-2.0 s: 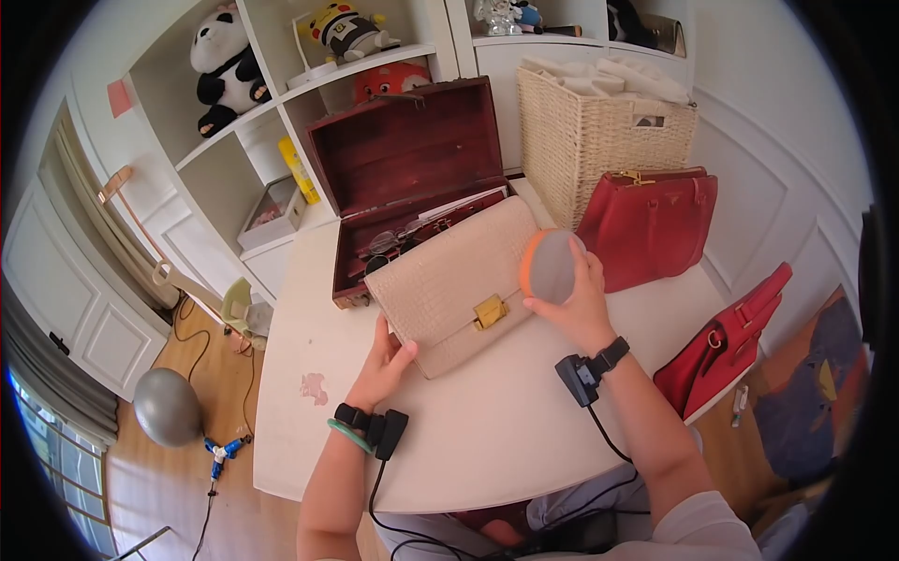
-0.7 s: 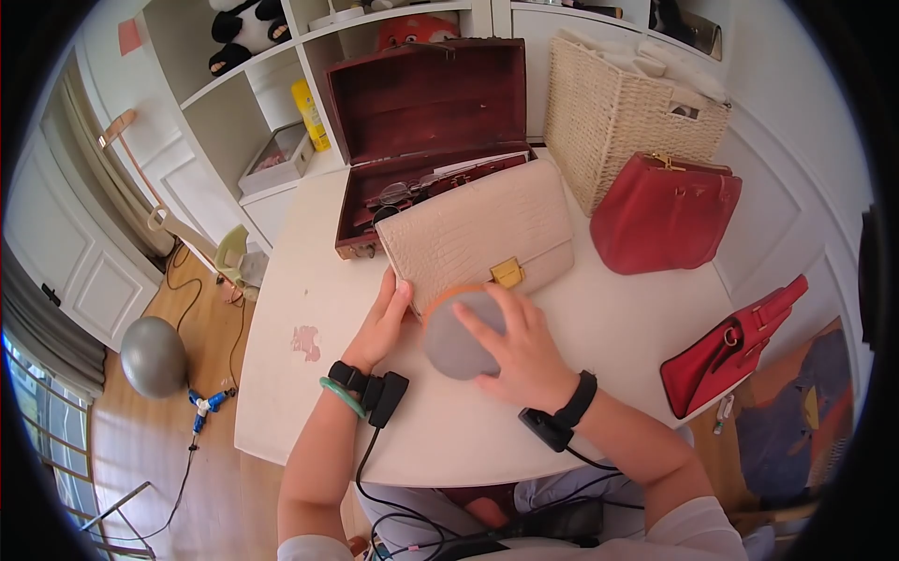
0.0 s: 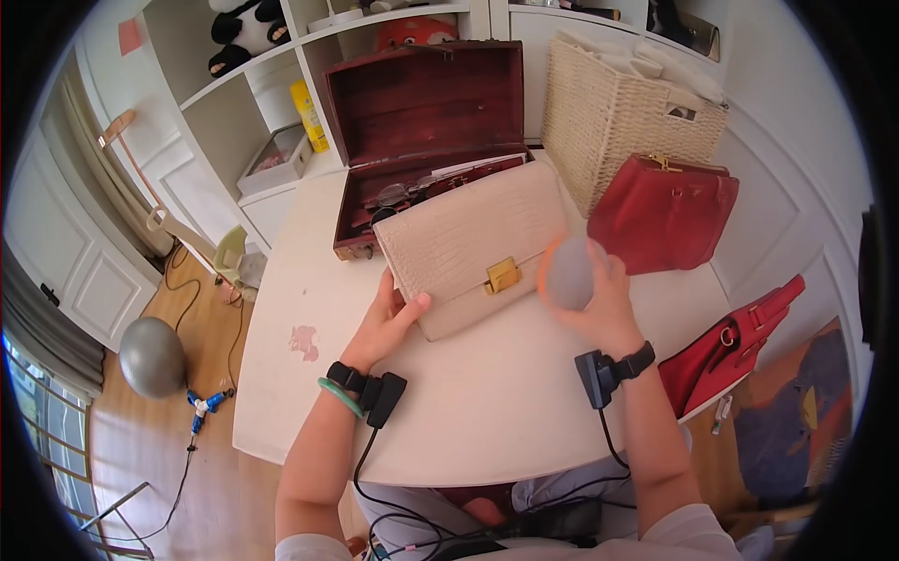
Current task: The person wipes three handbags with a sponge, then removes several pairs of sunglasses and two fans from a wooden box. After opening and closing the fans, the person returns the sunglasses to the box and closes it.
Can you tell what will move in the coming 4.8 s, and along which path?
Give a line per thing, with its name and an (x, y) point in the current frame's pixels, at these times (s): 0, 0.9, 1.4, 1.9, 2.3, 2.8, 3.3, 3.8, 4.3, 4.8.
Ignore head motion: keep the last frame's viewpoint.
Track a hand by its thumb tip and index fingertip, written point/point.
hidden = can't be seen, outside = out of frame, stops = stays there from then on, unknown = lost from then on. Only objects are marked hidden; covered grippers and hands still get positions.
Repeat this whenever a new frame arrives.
beige clutch handbag with gold clasp: (472, 247) (474, 244) (474, 245) (474, 246) (474, 245) (486, 253) (478, 262) (517, 245) (503, 263) (486, 272)
round orange and gray sponge: (567, 272) (465, 355) (581, 274) (570, 268) (561, 263) (594, 242) (567, 226) (453, 301) (610, 200) (618, 242)
right hand: (561, 309)/(593, 242) (486, 400)/(473, 326) (568, 313)/(600, 253) unknown

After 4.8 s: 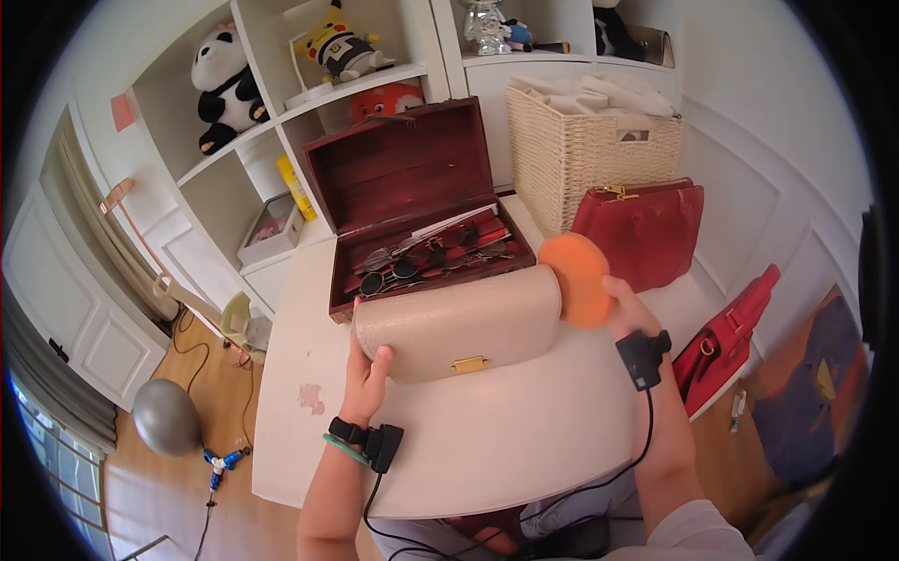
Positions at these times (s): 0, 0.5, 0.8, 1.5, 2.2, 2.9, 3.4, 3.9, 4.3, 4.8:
beige clutch handbag with gold clasp: (458, 324) (461, 322) (465, 321) (507, 320) (505, 322) (469, 376) (415, 415) (458, 361) (477, 333) (461, 326)
round orange and gray sponge: (576, 279) (568, 284) (559, 311) (573, 285) (573, 303) (515, 373) (479, 410) (505, 338) (535, 307) (499, 328)
left hand: (388, 346)/(360, 304) (386, 344)/(354, 308) (387, 343)/(351, 310) (518, 332)/(511, 273) (520, 340)/(519, 278) (456, 426)/(392, 355) (418, 457)/(357, 420) (422, 398)/(402, 314) (444, 372)/(441, 280) (409, 375)/(378, 308)
right hand: (603, 278)/(569, 265) (578, 292)/(567, 265) (566, 298)/(555, 302) (597, 288)/(563, 277) (580, 295)/(556, 311) (549, 410)/(502, 350) (510, 454)/(470, 380) (500, 392)/(513, 312) (513, 342)/(566, 283) (484, 376)/(529, 300)

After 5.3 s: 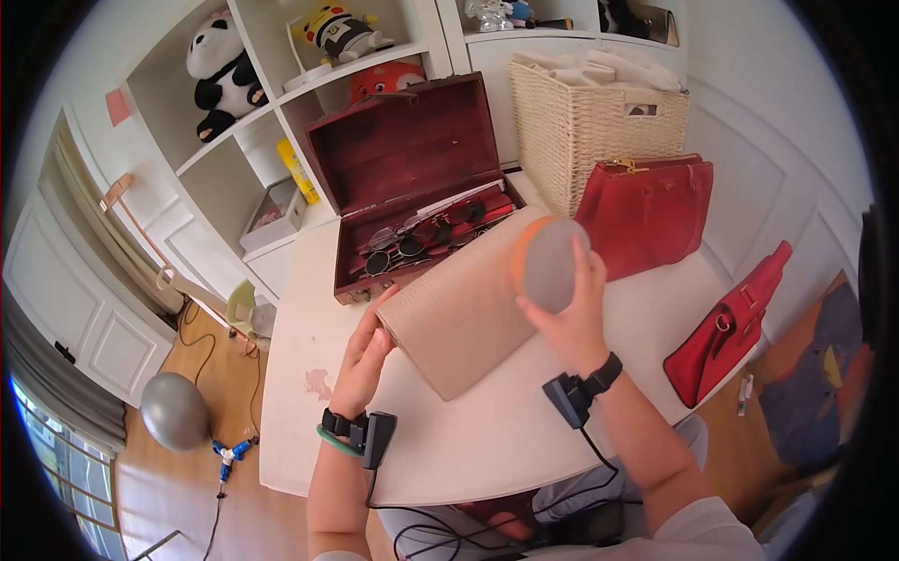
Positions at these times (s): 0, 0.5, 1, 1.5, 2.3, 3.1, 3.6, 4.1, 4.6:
beige clutch handbag with gold clasp: (468, 300) (459, 320) (466, 302) (455, 305) (462, 286) (474, 308) (465, 300) (453, 298) (455, 291)
round orange and gray sponge: (546, 264) (496, 269) (428, 287) (503, 265) (445, 371) (572, 232) (576, 281) (551, 295) (446, 370)
left hand: (390, 332)/(391, 290) (445, 374)/(399, 291) (445, 374)/(400, 292) (398, 333)/(382, 291) (407, 331)/(386, 293) (422, 366)/(395, 300) (411, 345)/(383, 291) (399, 326)/(378, 297) (397, 325)/(376, 295)
right hand: (522, 308)/(572, 239) (487, 330)/(509, 248) (437, 340)/(449, 255) (498, 314)/(534, 239) (465, 410)/(452, 339) (595, 234)/(569, 234) (581, 272)/(565, 289) (545, 337)/(570, 273) (447, 419)/(451, 342)

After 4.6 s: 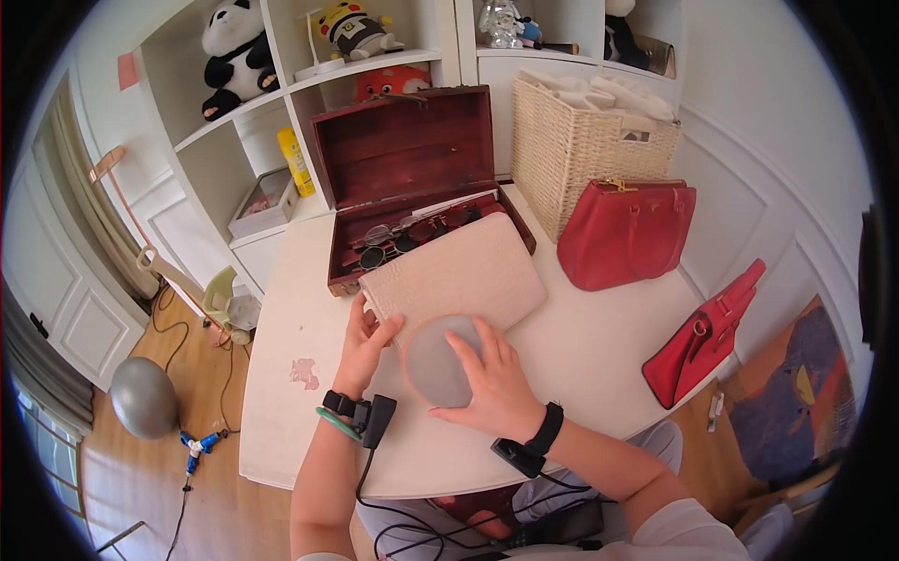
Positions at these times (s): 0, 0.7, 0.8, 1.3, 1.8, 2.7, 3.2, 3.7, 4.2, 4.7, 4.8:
beige clutch handbag with gold clasp: (454, 288) (447, 295) (448, 295) (446, 296) (444, 304) (449, 312) (466, 305) (469, 304) stops
round orange and gray sponge: (444, 360) (509, 294) (527, 283) (527, 274) (498, 276) (439, 280) (397, 289) (545, 248) (520, 317) (547, 271) (553, 257)
left hand: (398, 315)/(375, 287) (373, 302)/(370, 287) (378, 303)/(368, 287) (377, 303)/(368, 285) (376, 303)/(369, 278) (428, 342)/(364, 268) (435, 351)/(377, 271) (432, 347)/(390, 281) (429, 342)/(393, 287) stops
right hand: (441, 409)/(451, 333) (492, 325)/(528, 270) (508, 309)/(545, 264) (505, 303)/(545, 259) (477, 310)/(517, 255) (442, 327)/(454, 249) (399, 337)/(416, 261) (523, 281)/(570, 224) (497, 351)/(551, 297) (528, 298)/(572, 246) (548, 265)/(567, 233)

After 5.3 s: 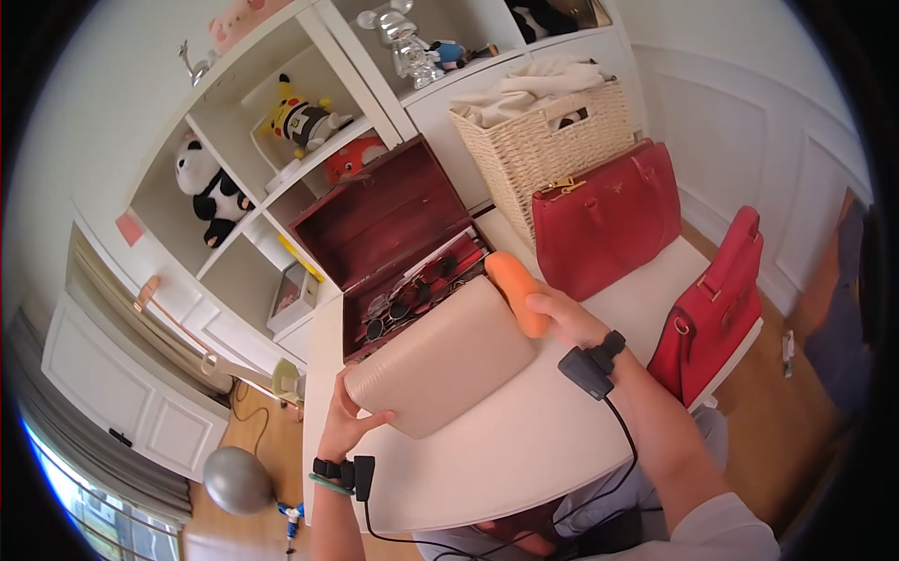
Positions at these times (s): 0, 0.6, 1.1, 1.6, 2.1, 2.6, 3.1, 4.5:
beige clutch handbag with gold clasp: (442, 355) (449, 359) (466, 361) (413, 371) (391, 390) (388, 390) (389, 384) (377, 400)
round orange and gray sponge: (517, 293) (510, 320) (510, 322) (486, 347) (469, 345) (475, 391) (470, 376) (444, 401)
left hand: (395, 418)/(364, 365) (419, 389)/(403, 325) (491, 358)/(471, 301) (406, 382)/(366, 333) (361, 409)/(322, 371) (345, 398)/(310, 368) (355, 391)/(316, 360) (299, 375)/(323, 352)
right hand: (529, 293)/(507, 283) (508, 318)/(504, 316) (511, 322)/(505, 313) (492, 338)/(470, 351) (495, 369)/(456, 315) (463, 385)/(462, 400) (467, 385)/(469, 364) (473, 442)/(435, 375)

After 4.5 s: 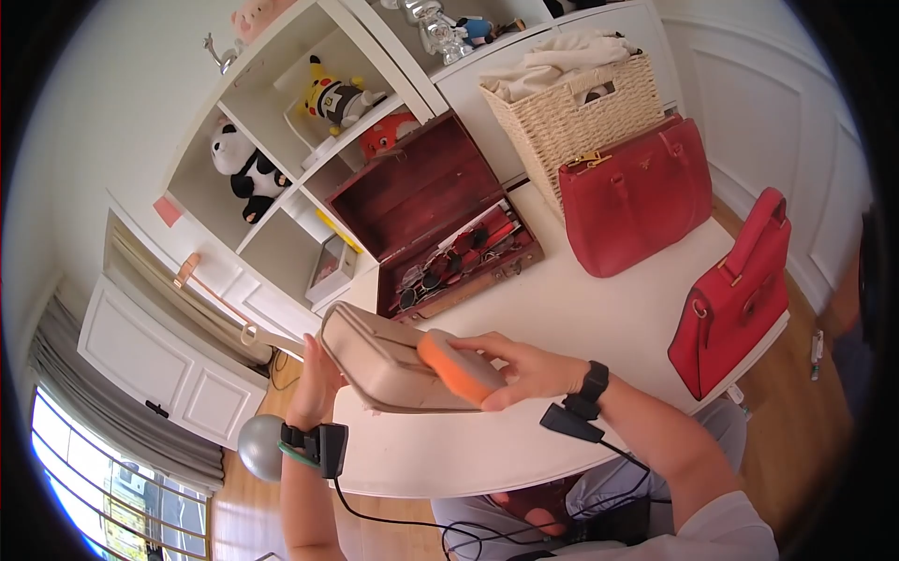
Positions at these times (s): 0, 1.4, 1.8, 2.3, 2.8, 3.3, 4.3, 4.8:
beige clutch handbag with gold clasp: (400, 365) (407, 379) (407, 379) (409, 371) (410, 362) (400, 392) (401, 404) (397, 412)
round orange and gray sponge: (461, 367) (492, 330) (491, 323) (466, 338) (429, 368) (382, 347) (495, 355) (476, 353)
left hand: (327, 339)/(352, 318) (333, 380)/(324, 353) (334, 380)/(323, 347) (343, 370)/(326, 322) (332, 336)/(340, 305) (332, 356)/(329, 313) (349, 424)/(327, 386) (346, 442)/(328, 409)
right hand: (484, 410)/(455, 343) (493, 373)/(501, 309) (492, 369)/(494, 306) (479, 380)/(473, 314) (456, 414)/(428, 347) (406, 403)/(376, 324) (503, 345)/(482, 348) (488, 358)/(475, 349)

